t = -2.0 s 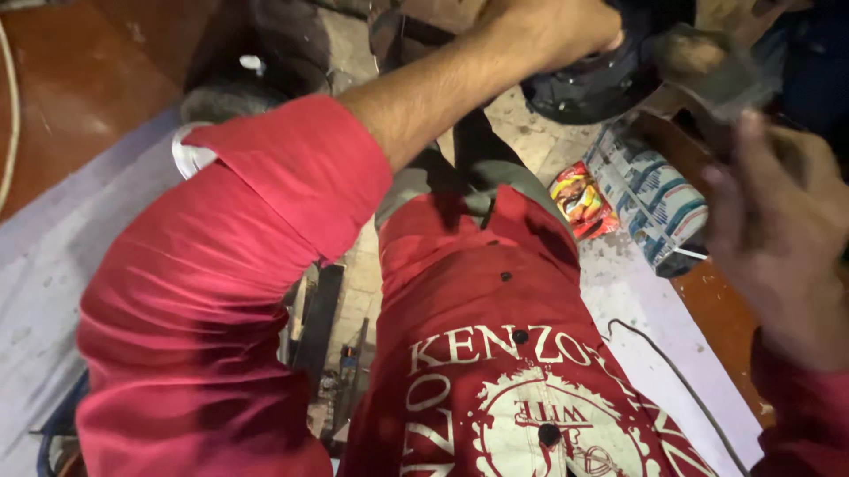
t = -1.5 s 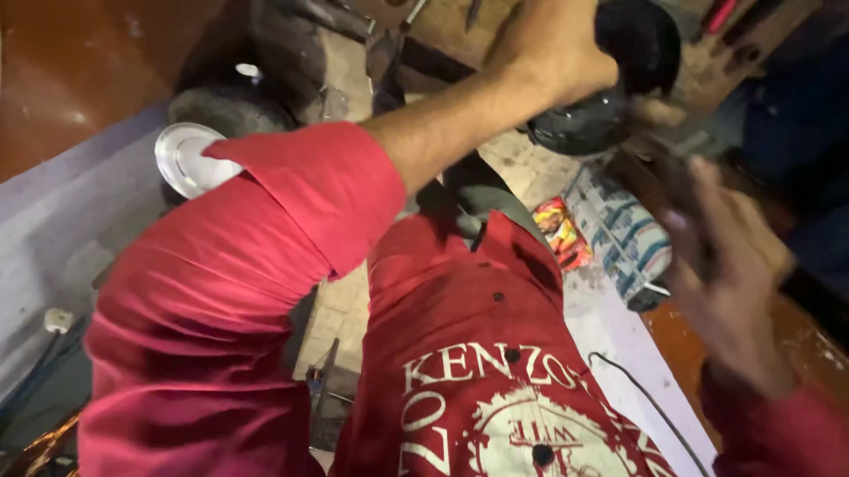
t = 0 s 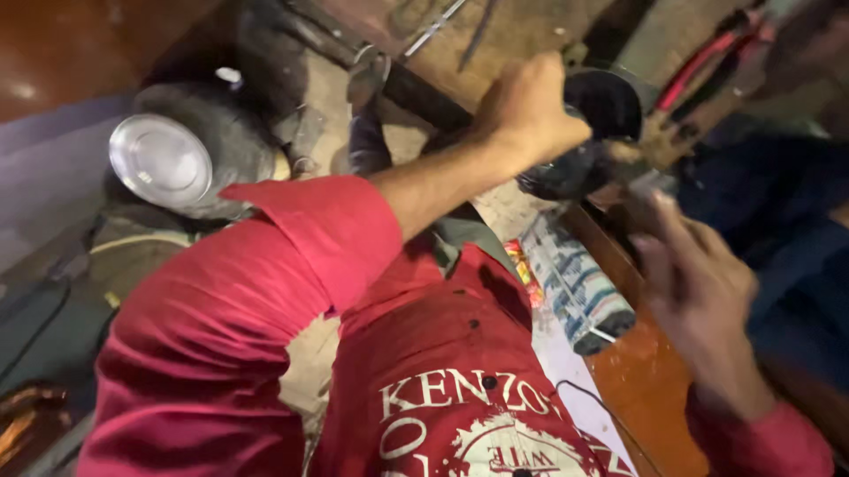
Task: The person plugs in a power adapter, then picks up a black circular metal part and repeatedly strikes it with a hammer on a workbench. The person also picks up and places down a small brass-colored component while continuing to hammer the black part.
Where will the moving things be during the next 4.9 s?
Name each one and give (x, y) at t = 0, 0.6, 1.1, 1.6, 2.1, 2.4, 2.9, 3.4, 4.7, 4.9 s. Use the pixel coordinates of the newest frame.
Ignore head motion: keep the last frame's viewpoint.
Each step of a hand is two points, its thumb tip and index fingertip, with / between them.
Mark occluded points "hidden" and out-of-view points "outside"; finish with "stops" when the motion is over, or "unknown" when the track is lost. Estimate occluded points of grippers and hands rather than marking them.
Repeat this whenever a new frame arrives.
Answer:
black round metal motor cover: (584, 135) (582, 130) (582, 155) (511, 194) (399, 149) (347, 99) (276, 33) (284, 13) (298, 8) outside
hammer with brown handle: (653, 223) (675, 238) (652, 246) (733, 111) (707, 109) (693, 108) (673, 107) stops
left hand: (569, 101)/(557, 49) (564, 108)/(553, 61) (571, 117)/(557, 62) (516, 193)/(514, 164) (358, 118)/(400, 113) (303, 28)/(357, 50) outside outside outside outside
right hand: (643, 232)/(658, 194) (657, 238)/(669, 204) (639, 221)/(663, 173) (692, 154)/(748, 119) (737, 41)/(763, 9) outside outside outside outside outside

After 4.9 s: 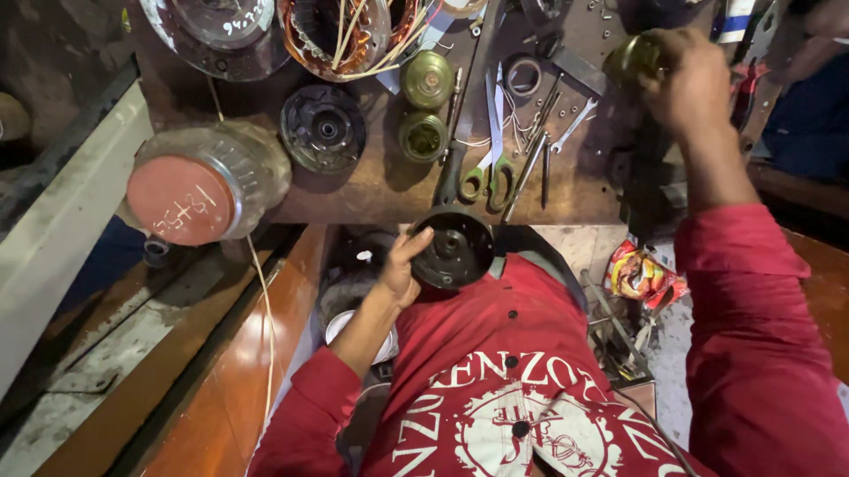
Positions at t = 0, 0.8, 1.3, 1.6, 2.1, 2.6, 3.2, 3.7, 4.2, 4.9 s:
black round metal motor cover: (450, 249) (383, 197) (389, 204) stops
small open brass-green jar: (423, 136) (428, 147) (486, 187) (529, 208) (536, 196) (502, 178) (499, 165) (485, 170) stops
left hand: (427, 230)/(441, 221) (379, 203)/(347, 190) (516, 198)/(488, 151) (570, 217)/(551, 165) (573, 226)/(567, 180) (518, 154)/(531, 146) (500, 136)/(525, 138) (476, 144)/(502, 144) (473, 140)/(505, 143) (472, 152)/(503, 151)
right hand: (645, 78)/(657, 43) (421, 177)/(434, 126) (526, 166)/(501, 170) (550, 176)/(526, 171) (554, 185)/(532, 182) (584, 172)/(554, 172) (581, 114)/(577, 99) (572, 113)/(566, 97) (575, 116)/(579, 90) (567, 120)/(574, 100)

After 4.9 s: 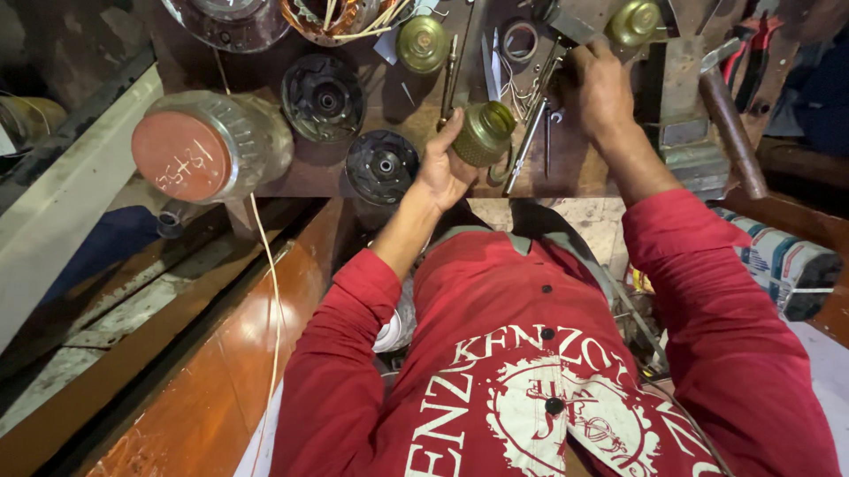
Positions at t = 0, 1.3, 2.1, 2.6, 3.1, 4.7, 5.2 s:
black round metal motor cover: (382, 167) (369, 170) (356, 196) (375, 195) (375, 194) (376, 200) (384, 193)
small open brass-green jar: (483, 134) (434, 113) (405, 106) stops
left hand: (457, 106)/(491, 107) (398, 151)/(409, 147) (349, 207)/(340, 203) (363, 206)/(356, 200) (363, 206)/(353, 197) (360, 214)/(349, 214) (367, 205)/(358, 200)
right hand: (561, 78)/(567, 57) (442, 147)/(448, 97) (574, 67)/(583, 53) (571, 83)/(574, 59) (599, 61)/(601, 52) unknown

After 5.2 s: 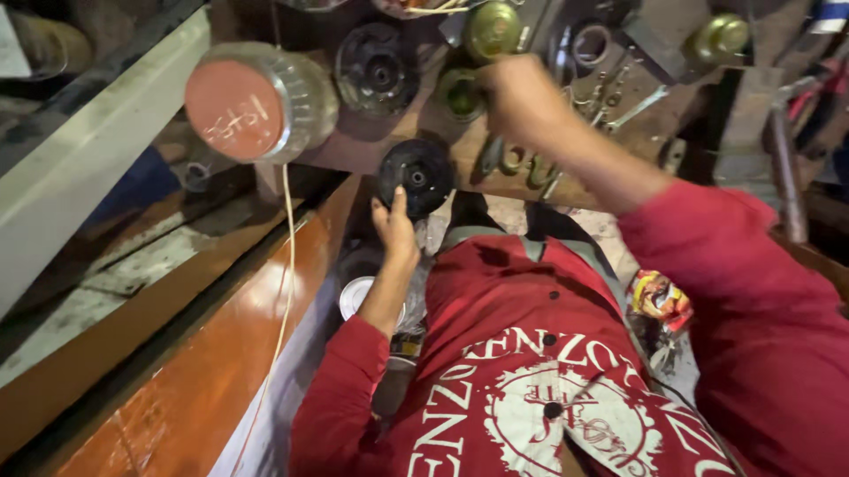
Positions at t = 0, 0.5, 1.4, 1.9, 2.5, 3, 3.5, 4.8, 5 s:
left hand: (399, 189)/(389, 182) (400, 189)/(392, 181) (401, 187)/(393, 177) (400, 184)/(390, 178) (402, 188)/(391, 185) (405, 181)/(389, 178) (404, 183)/(386, 183) (408, 179)/(396, 168) (408, 178)/(395, 167)
right hand: (494, 104)/(484, 95) (538, 95)/(528, 71) (679, 1)/outside unknown

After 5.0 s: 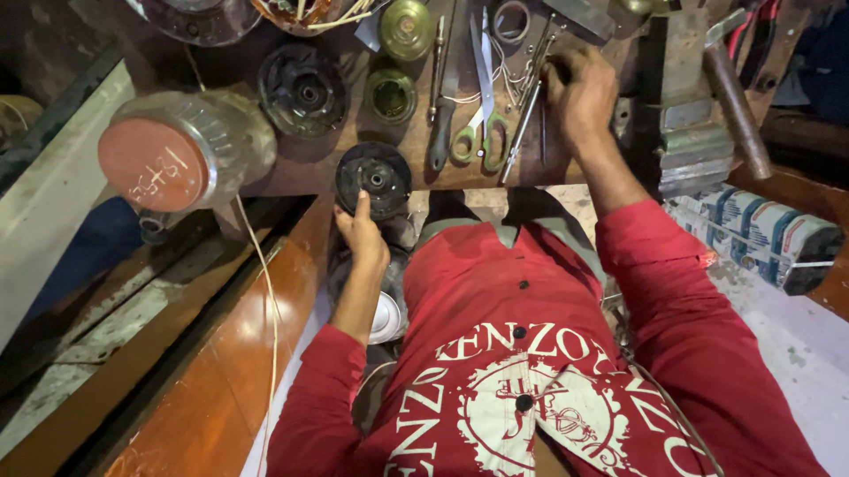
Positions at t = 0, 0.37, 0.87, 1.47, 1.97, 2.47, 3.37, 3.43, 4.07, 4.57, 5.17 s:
black round metal motor cover: (373, 180) (373, 179) (374, 183) (383, 187) (505, 175) (586, 187) (581, 199) (575, 202) (492, 201) (471, 187) (527, 182)
left hand: (362, 190)/(349, 180) (363, 187)/(350, 177) (363, 193)/(350, 183) (368, 196)/(354, 179) (473, 178)/(468, 168) (560, 173)/(558, 160) (559, 191)/(552, 161) (562, 199)/(561, 164) (484, 190)/(487, 173) (443, 160)/(463, 159) (520, 178)/(519, 148)
right hand: (549, 68)/(554, 52) (531, 67)/(542, 56) (415, 124)/(398, 100) (568, 58)/(576, 44) (540, 155)/(535, 142) (628, 165)/(626, 149) (639, 199)/(628, 154) (626, 199)/(616, 155) (568, 59)/(574, 39) (557, 58)/(567, 48) (586, 114)/(585, 103)

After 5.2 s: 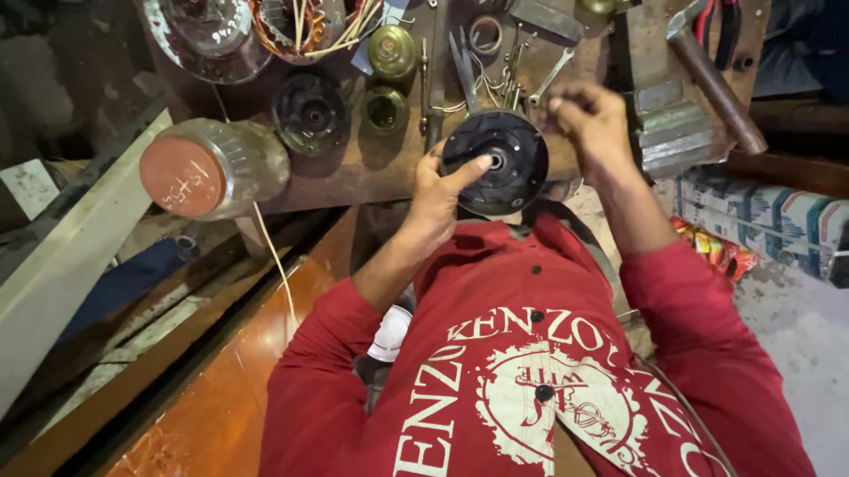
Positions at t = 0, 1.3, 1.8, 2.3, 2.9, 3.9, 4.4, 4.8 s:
black round metal motor cover: (495, 163) (571, 160) (620, 170) (620, 161) (639, 135) (653, 135) stops
hammer with brown handle: (712, 78) (712, 78) (712, 78) (712, 78) (773, 163) (781, 161) (751, 169) (819, 154)
left hand: (487, 159)/(486, 134) (568, 161)/(567, 139) (616, 172)/(613, 154) (622, 157)/(615, 142) (632, 138)/(604, 125) (641, 133)/(600, 112) (641, 131)/(601, 117) (635, 132)/(595, 119)
right hand: (555, 104)/(553, 95) (628, 188)/(619, 162) (677, 187)/(669, 155) (703, 147)/(704, 124) (810, 202)/(811, 157) (806, 211)/(791, 170) (805, 213)/(797, 177) (797, 205)/(795, 167)

